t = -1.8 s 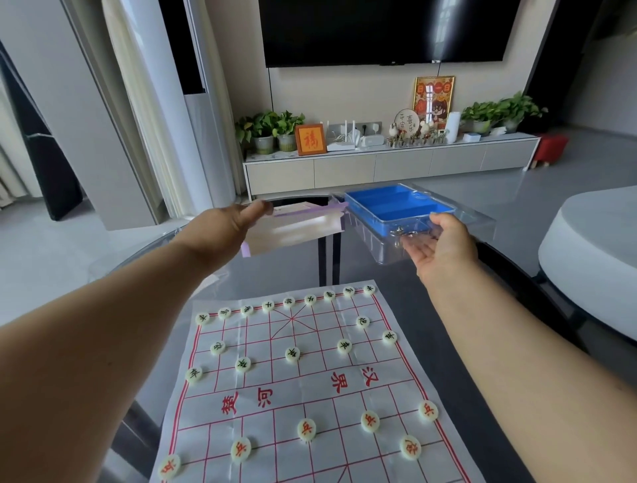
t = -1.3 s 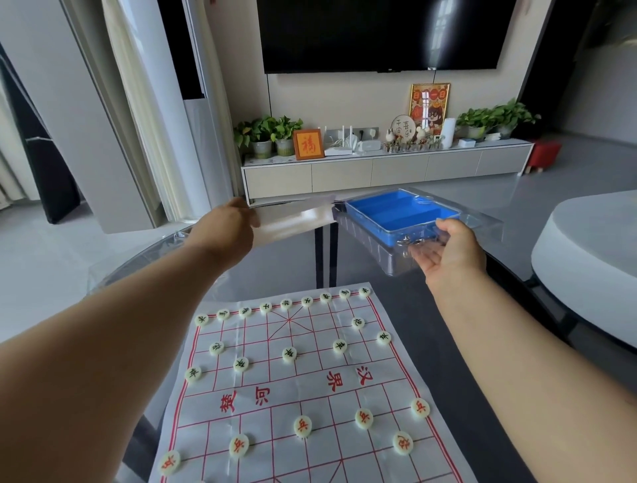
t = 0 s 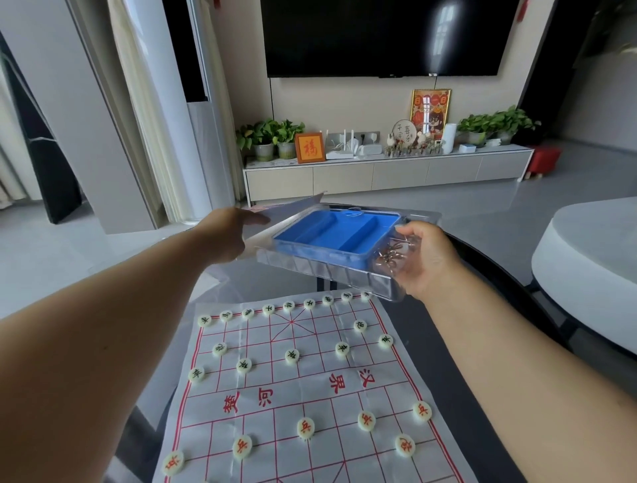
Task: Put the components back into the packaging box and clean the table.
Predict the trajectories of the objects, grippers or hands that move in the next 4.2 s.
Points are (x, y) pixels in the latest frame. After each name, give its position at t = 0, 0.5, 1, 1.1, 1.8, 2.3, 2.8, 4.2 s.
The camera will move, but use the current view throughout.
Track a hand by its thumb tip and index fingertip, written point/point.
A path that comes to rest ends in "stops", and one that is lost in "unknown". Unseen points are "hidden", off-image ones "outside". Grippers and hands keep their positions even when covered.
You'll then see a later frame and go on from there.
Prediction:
purple cardboard game box: (274, 221) (275, 224) (281, 221) (289, 223) (316, 235) (306, 227) (296, 222) (296, 220)
clear plastic tray with blue case: (338, 245) (326, 249) (329, 246) (325, 249) (320, 248) (304, 240) hidden hidden
left hand: (236, 238)/(270, 214) (224, 249)/(268, 221) (254, 251)/(277, 216) (259, 255)/(287, 217) (266, 279)/(301, 225) (262, 261)/(275, 222) (246, 232)/(243, 207) (237, 233)/(256, 213)
right hand: (388, 232)/(385, 228) (381, 238)/(374, 235) (371, 238)/(372, 240) (360, 236)/(360, 241) (358, 228)/(364, 220) (341, 235)/(353, 214) (337, 215)/(346, 209) (337, 226)/(333, 201)

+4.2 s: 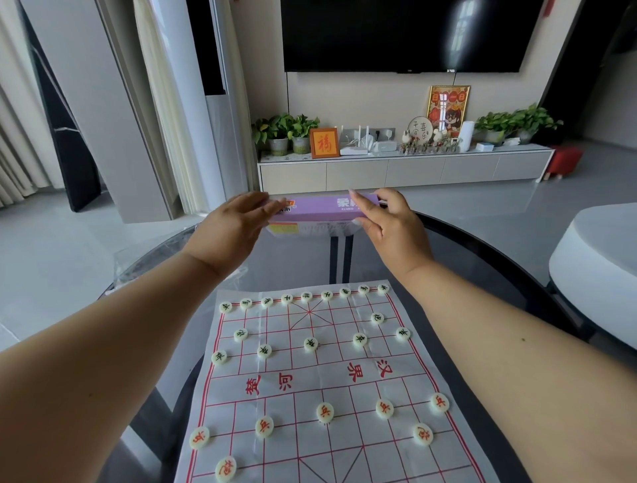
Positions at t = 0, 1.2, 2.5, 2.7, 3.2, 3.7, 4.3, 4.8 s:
purple cardboard game box: (318, 212) (313, 209) (315, 212) (314, 212) (328, 213) (378, 237) (472, 268) (476, 269)
left hand: (261, 223)/(279, 203) (271, 189)/(270, 163) (260, 218)/(294, 181) (254, 221)/(294, 182) (283, 213)/(292, 185) (342, 231)/(334, 222) (475, 302)/(472, 293) (488, 307)/(483, 300)
right hand: (359, 219)/(355, 194) (369, 190)/(355, 169) (370, 200)/(356, 178) (366, 205)/(352, 185) (376, 182)/(373, 198) (424, 227)/(427, 226) (558, 287)/(553, 296) (571, 296)/(567, 295)

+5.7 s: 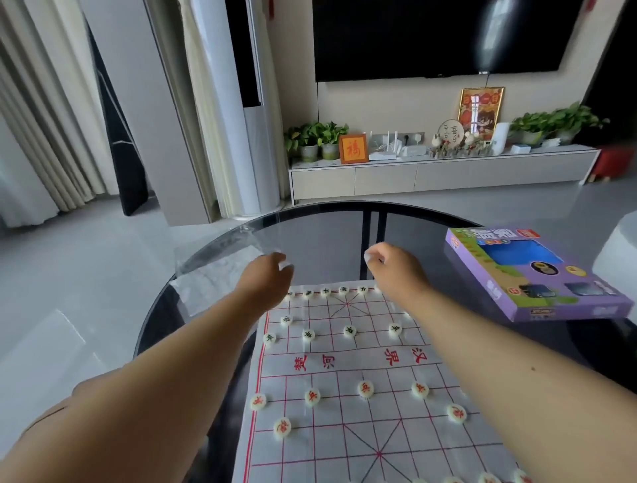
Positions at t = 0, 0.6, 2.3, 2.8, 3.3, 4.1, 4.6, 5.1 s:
clear plastic bag: (219, 262) (233, 260) (211, 267) (237, 244) (282, 255) (299, 236) (290, 249) (294, 262)
left hand: (289, 260)/(282, 251) (231, 301)/(225, 300) (184, 258)/(183, 264) (183, 245)/(191, 213) (216, 267)/(184, 203) (249, 246)/(254, 253) (251, 253)/(212, 222) (259, 256)/(256, 238)
right hand: (370, 252)/(367, 252) (311, 260)/(313, 271) (220, 284)/(215, 285) (291, 210)/(299, 227) (324, 234)/(336, 182) (284, 187)/(308, 144) (308, 234)/(338, 187) (313, 252)/(310, 242)

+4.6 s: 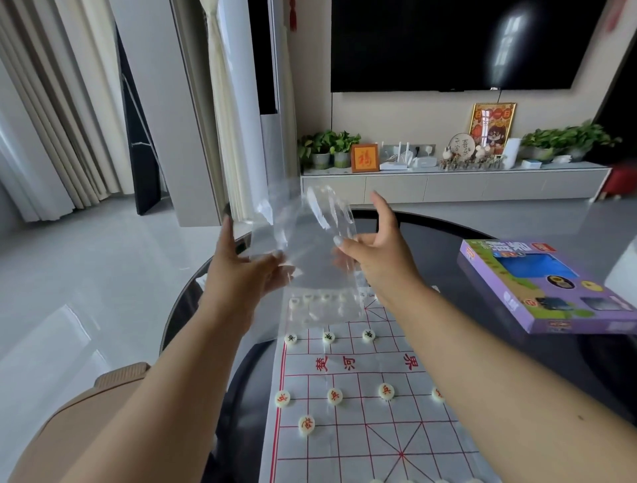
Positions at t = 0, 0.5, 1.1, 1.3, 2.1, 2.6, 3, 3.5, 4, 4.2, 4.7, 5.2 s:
clear plastic bag: (309, 254) (314, 267) (311, 261) (305, 258) (285, 271) (251, 289) (200, 296) (189, 293) (166, 295) hidden hidden hidden
white tissue: (252, 274) (252, 274) (252, 274) (252, 274) (252, 274) (252, 274) (246, 275) (222, 272) (162, 309) (137, 294) (39, 391) outside
left hand: (281, 255)/(243, 224) (289, 258)/(287, 241) (304, 254)/(308, 254) (286, 257)/(249, 213) (280, 278)/(273, 262) (246, 286)/(246, 293) (200, 300)/(206, 302) (195, 314)/(189, 284) (173, 276)/(194, 287) (153, 297)/(165, 286) (86, 361)/(89, 358) outside/(23, 448)
right hand: (335, 239)/(365, 195) (339, 256)/(337, 247) (307, 255)/(342, 226) (326, 248)/(345, 226) (297, 287)/(291, 250) (257, 266)/(265, 266) (279, 262)/(299, 264) (259, 249)/(262, 247) (178, 295)/(176, 304) (160, 303)/(180, 273) (64, 383)/(75, 380) outside

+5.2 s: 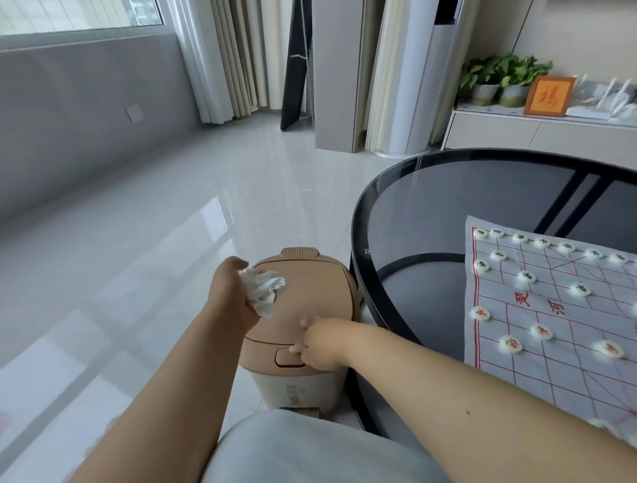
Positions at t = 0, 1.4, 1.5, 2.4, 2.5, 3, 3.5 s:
white tissue: (261, 289) (221, 271) (220, 274) (208, 280) (233, 295) (297, 326) hidden
tan trash bin lid: (301, 299) (301, 299) (301, 299) (288, 264) (286, 265) (285, 269) (296, 297)
left hand: (252, 275)/(267, 274) (204, 257)/(205, 266) (207, 264)/(206, 270) (185, 290)/(184, 281) (207, 302)/(211, 296) (239, 307)/(247, 306) (272, 327)/(273, 327)
right hand: (303, 344)/(297, 340) (319, 347)/(290, 324) (318, 328)/(299, 294) (321, 265)/(311, 230) (319, 256)/(313, 226) (323, 275)/(304, 264) (320, 348)/(296, 329)

